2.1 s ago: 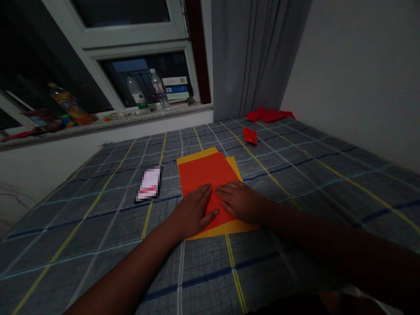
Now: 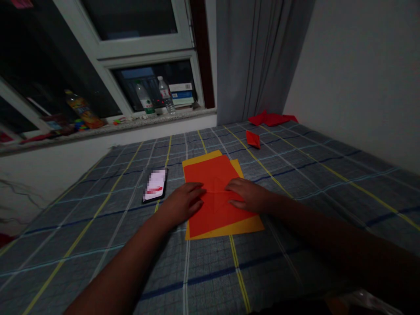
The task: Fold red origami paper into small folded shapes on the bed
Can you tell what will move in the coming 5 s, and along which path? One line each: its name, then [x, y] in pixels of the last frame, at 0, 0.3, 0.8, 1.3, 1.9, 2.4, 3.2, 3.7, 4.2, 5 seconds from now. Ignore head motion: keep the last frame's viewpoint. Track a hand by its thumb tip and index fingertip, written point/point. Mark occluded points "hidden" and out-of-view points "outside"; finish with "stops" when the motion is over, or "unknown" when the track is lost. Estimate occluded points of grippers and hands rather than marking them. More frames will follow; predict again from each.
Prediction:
small folded red paper: [215, 194] [214, 190] [214, 190] [217, 195] [220, 207] [220, 207] [218, 201] [218, 195] stops
left hand: [201, 202]/[206, 192] [199, 192]/[203, 190] [203, 190]/[201, 189] [204, 193]/[202, 188] [216, 202]/[214, 200] [212, 205]/[216, 199] [212, 206]/[213, 193] [207, 198]/[211, 196] [207, 207]/[215, 206] [209, 208]/[215, 209]
right hand: [231, 203]/[225, 191] [231, 193]/[226, 191] [228, 191]/[232, 188] [232, 188]/[230, 183] [228, 197]/[222, 196] [226, 195]/[222, 192] [229, 195]/[224, 188] [230, 194]/[226, 190] [232, 196]/[228, 197] [229, 205]/[221, 204]

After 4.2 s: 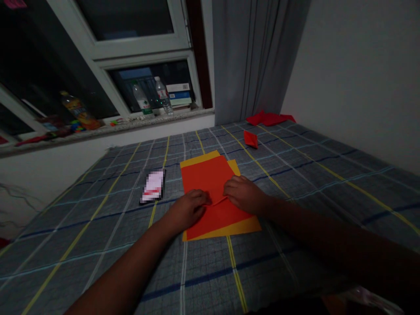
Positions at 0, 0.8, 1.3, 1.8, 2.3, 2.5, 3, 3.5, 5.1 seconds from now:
left hand: [205, 207]/[213, 206] [206, 209]/[213, 209] [210, 208]/[215, 205] [210, 207]/[210, 203] [212, 207]/[211, 207] [215, 206]/[216, 205] [209, 204]/[209, 205] [206, 206]/[206, 197] [207, 217]/[214, 208]
right hand: [229, 196]/[225, 197] [227, 205]/[219, 204] [226, 206]/[219, 204] [223, 201]/[222, 201] [221, 203]/[222, 203] [221, 204]/[224, 205] [225, 200]/[226, 203] [226, 197]/[227, 198] unknown

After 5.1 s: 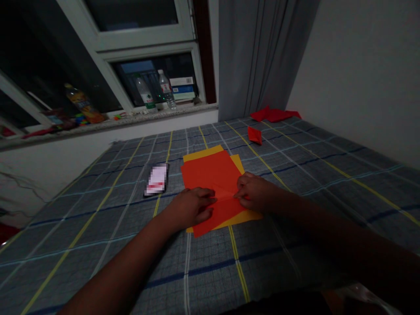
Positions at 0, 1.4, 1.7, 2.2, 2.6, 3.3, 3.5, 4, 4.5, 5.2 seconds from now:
small folded red paper: [224, 194] [221, 187] [222, 192] [221, 186] [222, 182] [223, 188] [221, 188] [219, 190] [216, 188] [216, 189]
left hand: [210, 211]/[217, 202] [221, 194]/[222, 188] [225, 204]/[223, 194] [225, 200]/[216, 186] [222, 195]/[211, 180] [214, 194]/[221, 176] [211, 193]/[218, 177] [223, 196]/[217, 179] [217, 189]/[209, 176] [211, 186]/[204, 185]

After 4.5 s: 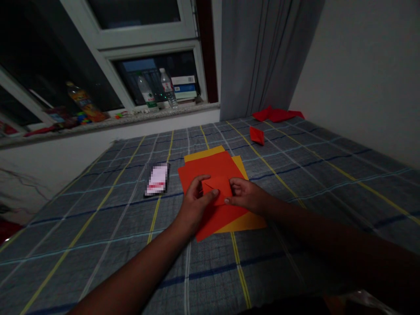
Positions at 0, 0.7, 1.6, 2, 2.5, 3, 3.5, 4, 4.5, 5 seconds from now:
small folded red paper: [217, 190] [217, 190] [225, 199] [226, 201] [226, 200] [222, 198] [221, 207] [227, 194] [219, 189] [228, 191]
left hand: [219, 191]/[210, 178] [212, 188]/[205, 186] [216, 206]/[228, 203] [217, 206]/[230, 200] [224, 207]/[230, 196] [224, 201]/[226, 202] [215, 192]/[215, 200] [226, 201]/[222, 198] [209, 185]/[199, 180] [221, 202]/[220, 190]
right hand: [224, 204]/[223, 190] [226, 191]/[226, 188] [230, 200]/[228, 201] [234, 201]/[229, 202] [235, 204]/[227, 196] [227, 198]/[227, 198] [229, 189]/[228, 196] [233, 179]/[236, 186] [227, 194]/[236, 197] [223, 201]/[222, 199]

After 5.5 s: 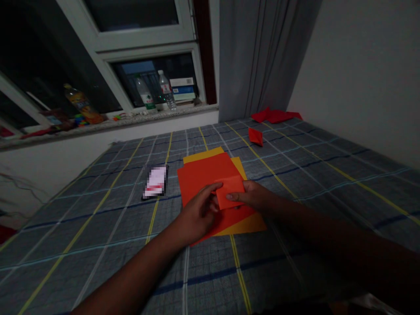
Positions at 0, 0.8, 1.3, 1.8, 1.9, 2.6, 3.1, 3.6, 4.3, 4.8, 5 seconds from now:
small folded red paper: [230, 192] [225, 214] [216, 202] [216, 205] [217, 203] [227, 212] [214, 181] [219, 189] [227, 209] [223, 213] [223, 213]
left hand: [214, 215]/[222, 187] [220, 200]/[222, 209] [206, 188]/[206, 197] [208, 189]/[209, 198] [207, 189]/[209, 196] [223, 205]/[220, 202] [194, 181]/[190, 182] [200, 195]/[200, 178] [230, 231]/[228, 199] [224, 238]/[222, 211] [221, 230]/[219, 214]
right hand: [226, 197]/[223, 195] [224, 202]/[227, 204] [231, 194]/[234, 192] [226, 213]/[227, 206] [227, 217]/[223, 205] [226, 203]/[229, 202] [236, 175]/[240, 175] [238, 184]/[237, 177] [235, 199]/[224, 187] [235, 217]/[227, 201] [239, 211]/[231, 201]

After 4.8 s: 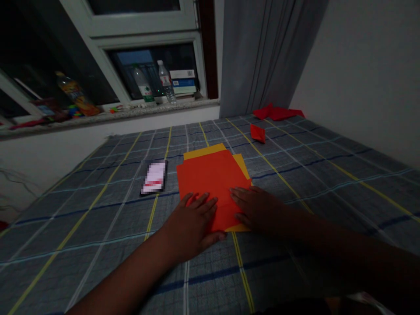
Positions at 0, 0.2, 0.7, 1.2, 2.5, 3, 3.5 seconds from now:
small folded red paper: [225, 212] [225, 211] [224, 200] [222, 199] [221, 189] [237, 135] [237, 135]
left hand: [226, 236]/[223, 209] [223, 229]/[221, 212] [220, 205]/[221, 203] [218, 204]/[219, 203] [196, 184]/[197, 186] [223, 245]/[226, 211] [214, 208]/[219, 207]
right hand: [237, 215]/[229, 199] [241, 209]/[232, 199] [228, 202]/[227, 199] [230, 198]/[227, 199] [244, 185]/[241, 182] [240, 177]/[237, 177] [248, 186]/[235, 180]

